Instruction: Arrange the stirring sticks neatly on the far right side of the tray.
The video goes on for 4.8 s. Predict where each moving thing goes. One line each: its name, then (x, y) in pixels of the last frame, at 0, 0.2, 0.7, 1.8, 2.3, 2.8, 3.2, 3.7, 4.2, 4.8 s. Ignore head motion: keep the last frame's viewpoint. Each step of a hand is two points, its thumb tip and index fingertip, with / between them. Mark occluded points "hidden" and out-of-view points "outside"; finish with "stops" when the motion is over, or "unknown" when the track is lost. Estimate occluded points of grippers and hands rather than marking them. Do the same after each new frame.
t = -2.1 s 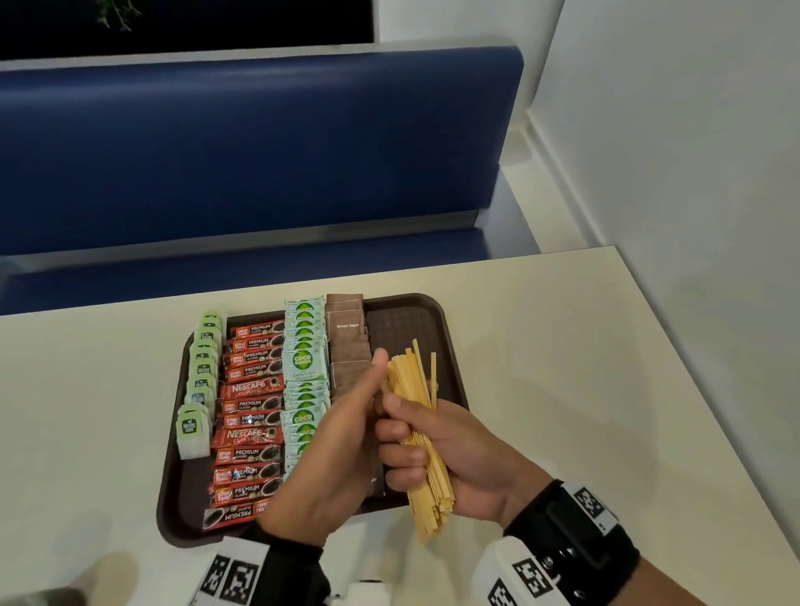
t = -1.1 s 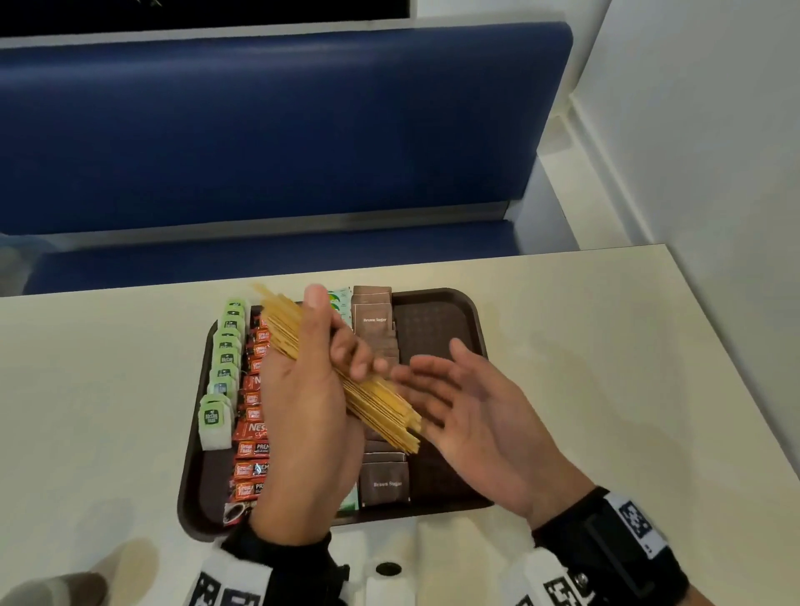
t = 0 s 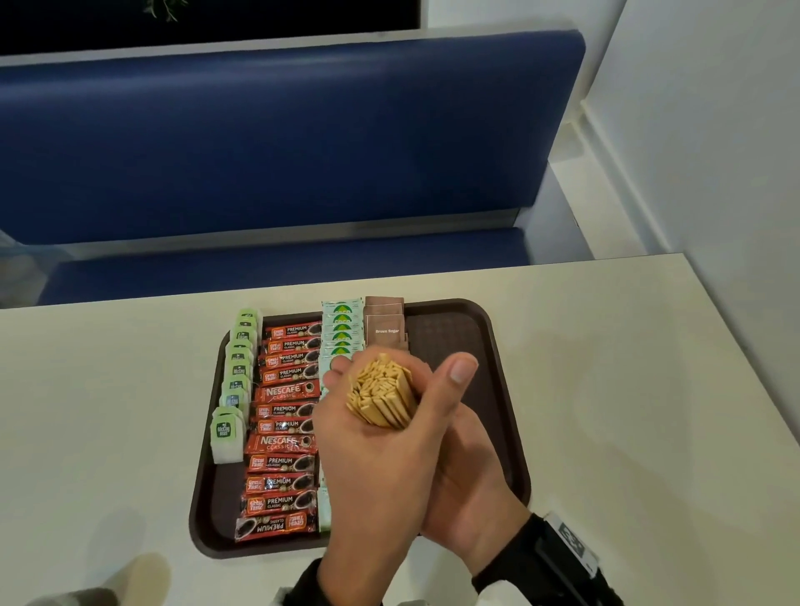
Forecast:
bundle of wooden stirring sticks: (382, 395) (383, 399) (418, 404) (435, 431) (348, 410) (349, 421) (356, 431) (432, 449) (443, 448) (461, 439)
left hand: (468, 369)/(442, 397) (467, 372)/(442, 402) (465, 379)/(441, 427) (472, 419)/(457, 433) (393, 346)/(379, 394) (385, 380)/(373, 445) (379, 361)/(374, 424) (460, 383)/(476, 407) (463, 383)/(470, 410) (457, 389)/(454, 403)
right hand: (413, 354)/(353, 366) (405, 363)/(353, 369) (517, 311)/(432, 298) unknown

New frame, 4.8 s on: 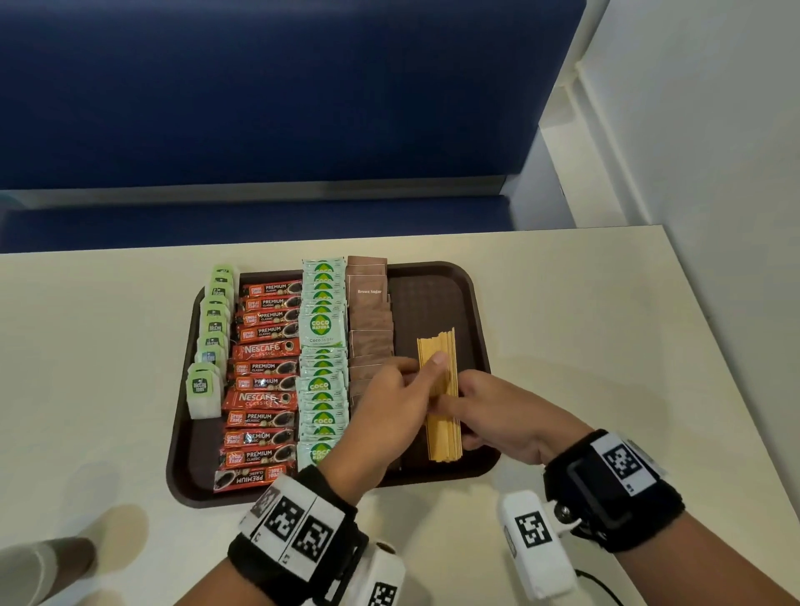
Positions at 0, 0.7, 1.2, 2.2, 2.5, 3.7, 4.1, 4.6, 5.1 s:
bundle of wooden stirring sticks: (440, 396) (434, 402) (439, 402) (446, 403) (449, 404) (456, 400) (459, 403) (452, 403) (448, 404)
left hand: (438, 348)/(435, 362) (445, 392)/(435, 404) (440, 393)/(428, 404) (421, 392)/(415, 391) (436, 396)/(430, 335) (456, 461)/(432, 343) (460, 464)/(443, 342) (448, 417)/(436, 334) (430, 391)/(432, 340)
right hand: (427, 399)/(419, 411) (426, 402)/(432, 406) (429, 399)/(450, 399) (466, 394)/(468, 401) (449, 360)/(437, 325) (456, 376)/(441, 343) (467, 406)/(456, 335) (450, 432)/(453, 355) (440, 466)/(446, 362)

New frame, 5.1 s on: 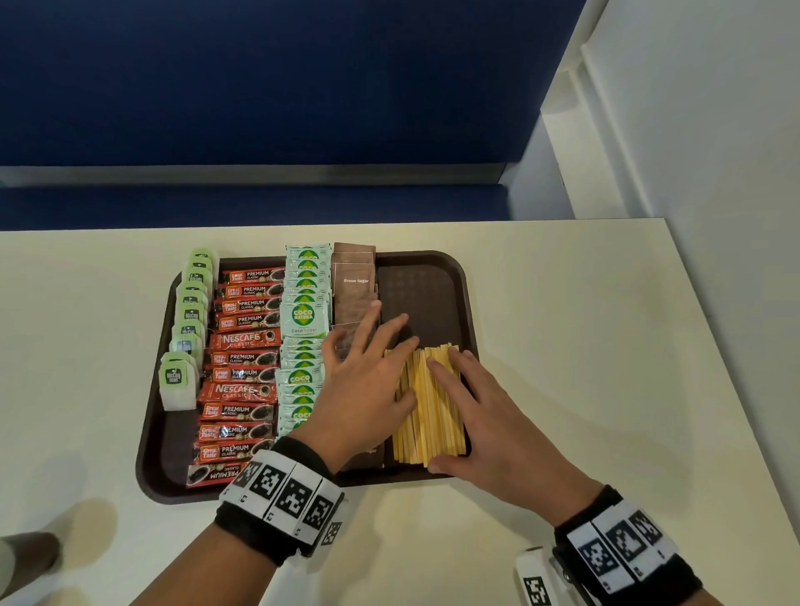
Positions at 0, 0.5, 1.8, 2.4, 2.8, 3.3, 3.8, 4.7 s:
bundle of wooden stirring sticks: (428, 405) (425, 406) (660, 359) stops
brown tray with sachets: (315, 374) (315, 374) (372, 368) (512, 337) (544, 334) (551, 331) (553, 332) (573, 314)
left hand: (416, 387)/(420, 334) (396, 371)/(396, 317) (263, 372)/(205, 356) (417, 366)/(395, 321) (455, 373)/(436, 327) (462, 372)/(447, 327) (462, 372)/(451, 326) (300, 491)/(301, 452)
right hand: (424, 465)/(433, 357) (424, 430)/(443, 346) (536, 381)/(539, 338) (673, 357)/(676, 310) (703, 357)/(711, 307) (706, 354)/(717, 303) (706, 355)/(717, 304) (435, 378)/(426, 352)

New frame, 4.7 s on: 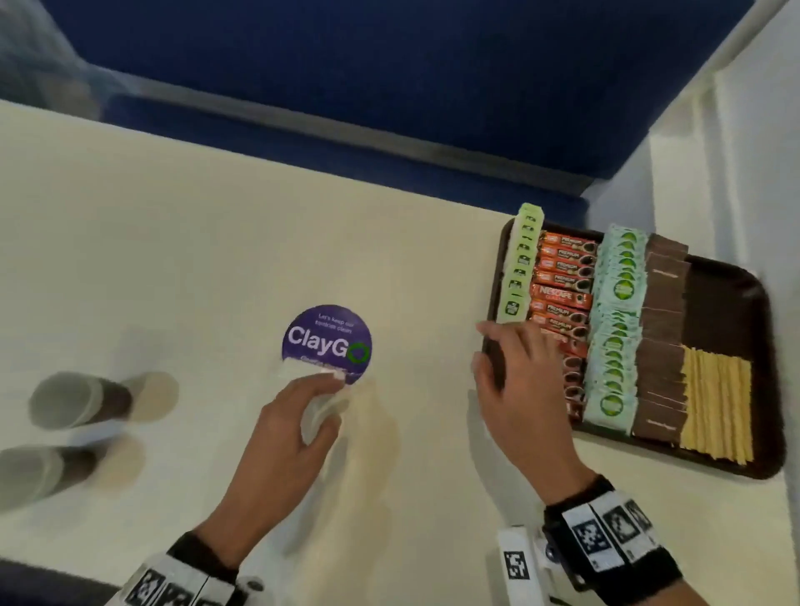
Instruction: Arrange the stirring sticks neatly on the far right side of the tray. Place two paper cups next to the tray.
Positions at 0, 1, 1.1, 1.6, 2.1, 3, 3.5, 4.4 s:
paper cup: (75, 400) (75, 400) (75, 400) (93, 392) (421, 295) (472, 290) stops
paper cup: (38, 474) (38, 474) (38, 474) (40, 465) (378, 354) (455, 345) stops
left hand: (336, 418)/(345, 385) (59, 509)/outside (60, 492)/outside (81, 468)/(4, 437) (394, 376)/(379, 328) (459, 369)/(447, 326) (459, 368)/(449, 325) (460, 372)/(443, 320)
right hand: (482, 356)/(481, 329) (83, 433)/(24, 350) (85, 431)/(22, 351) (104, 418)/(82, 359) (409, 320)/(423, 266) (474, 312)/(477, 256) (469, 308)/(473, 257) (490, 309)/(495, 246)

